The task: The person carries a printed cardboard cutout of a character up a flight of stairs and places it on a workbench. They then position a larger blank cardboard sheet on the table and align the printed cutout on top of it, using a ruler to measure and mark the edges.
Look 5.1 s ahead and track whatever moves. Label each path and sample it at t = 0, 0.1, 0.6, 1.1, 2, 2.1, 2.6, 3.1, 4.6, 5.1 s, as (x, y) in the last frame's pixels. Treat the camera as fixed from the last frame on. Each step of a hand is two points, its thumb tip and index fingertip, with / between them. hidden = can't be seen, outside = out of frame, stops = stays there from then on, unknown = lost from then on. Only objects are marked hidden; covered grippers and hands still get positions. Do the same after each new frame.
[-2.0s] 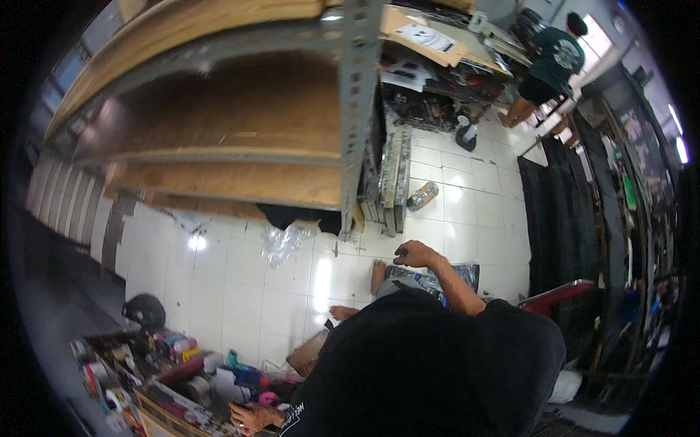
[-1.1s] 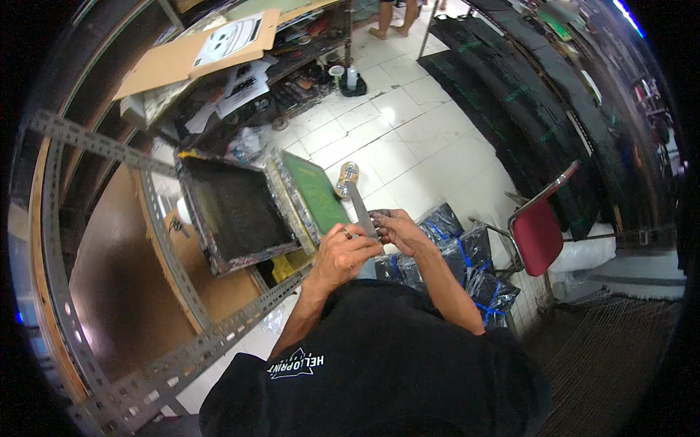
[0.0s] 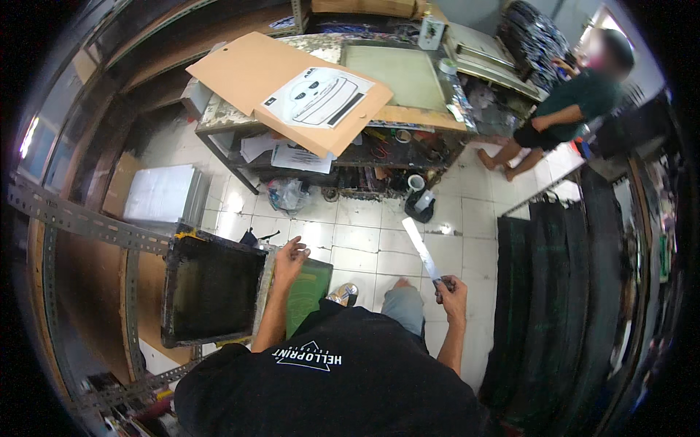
steel ruler: (422, 251) (437, 231) (465, 115) (400, 67) (372, 55) (372, 55) (370, 54) (371, 55) (383, 59) (382, 61)
flat brown cardboard sheet: (287, 90) (287, 90) (287, 90) (301, 87) (307, 92) (306, 91) (308, 88) (311, 88) stops
white sheet with printed cartoon character: (317, 98) (317, 98) (317, 98) (325, 102) (326, 110) (326, 111) (322, 106) stops
left hand: (307, 252)/(299, 238) (321, 233)/(312, 225) (345, 150)/(333, 160) (322, 112)/(305, 133) (321, 116)/(314, 131) (320, 120)/(319, 131) (330, 101)/(313, 115) (370, 88)/(350, 80) stops
right hand: (437, 282)/(438, 281) (451, 258)/(453, 258) (479, 131)/(480, 131) (415, 73)/(419, 74) (379, 61)/(384, 60) (379, 60)/(384, 59) (378, 61)/(383, 58) (378, 64)/(385, 60) (386, 54)/(386, 54) (384, 56)/(384, 55)

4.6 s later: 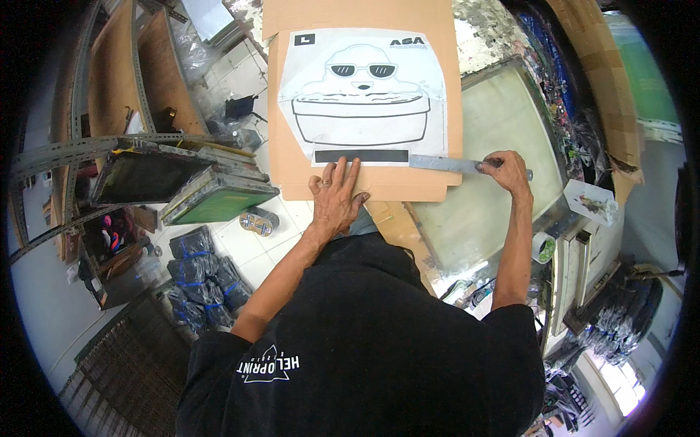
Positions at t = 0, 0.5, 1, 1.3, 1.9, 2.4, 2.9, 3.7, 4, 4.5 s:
white sheet with printed cartoon character: (362, 96) (367, 94) (374, 90) (381, 89) (389, 86) (382, 88) (377, 89) stops
right hand: (481, 169)/(487, 164) (478, 164)/(486, 160) (480, 163)/(489, 158) (483, 162)/(490, 158) (485, 161)/(492, 158) (481, 163)/(491, 156) (475, 158)/(488, 149) (464, 165)/(468, 150) (473, 167)/(474, 154) (482, 168)/(483, 162)

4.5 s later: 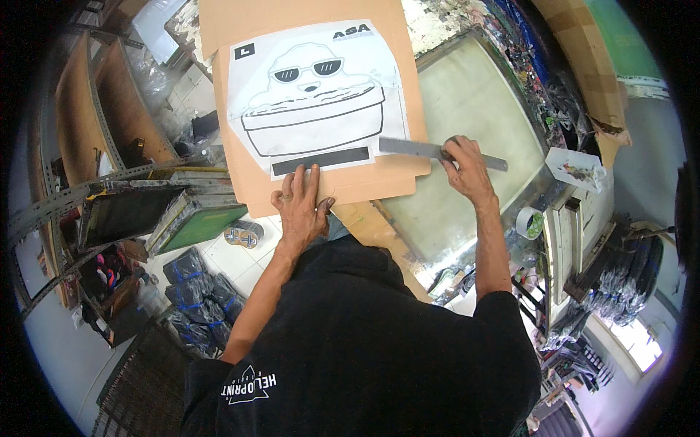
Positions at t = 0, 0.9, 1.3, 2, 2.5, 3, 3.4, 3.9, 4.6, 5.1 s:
right hand: (447, 160)/(448, 154) (432, 164)/(432, 153) (428, 158)/(430, 150) (422, 153)/(432, 149) stops

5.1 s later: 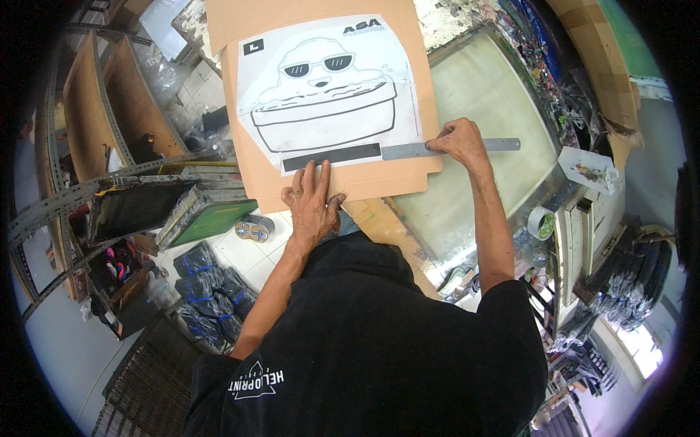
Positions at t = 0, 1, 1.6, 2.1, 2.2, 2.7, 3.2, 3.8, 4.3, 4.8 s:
steel ruler: (451, 147) (452, 150) (451, 152) (452, 151) (453, 152) (453, 143) (477, 127) stops
white sheet with printed cartoon character: (323, 92) (317, 95) (309, 94) (305, 96) (305, 97) (299, 101) (301, 105) stops
left hand: (341, 196)/(325, 165) (337, 201)/(322, 168) (334, 203)/(317, 170) (332, 205)/(314, 172) (332, 206)/(314, 173) (327, 208)/(309, 176) (329, 208)/(312, 177) (331, 209)/(312, 177) (316, 213)/(299, 183) (275, 190)/(229, 193)
right hand: (435, 148)/(445, 145) (432, 149)/(443, 146) (429, 150)/(440, 148) (431, 150)/(440, 148) (432, 149)/(441, 148) (435, 140)/(442, 143) (459, 125)/(471, 121) (370, 173)/(377, 150) (357, 189)/(359, 171) (356, 190)/(357, 172)

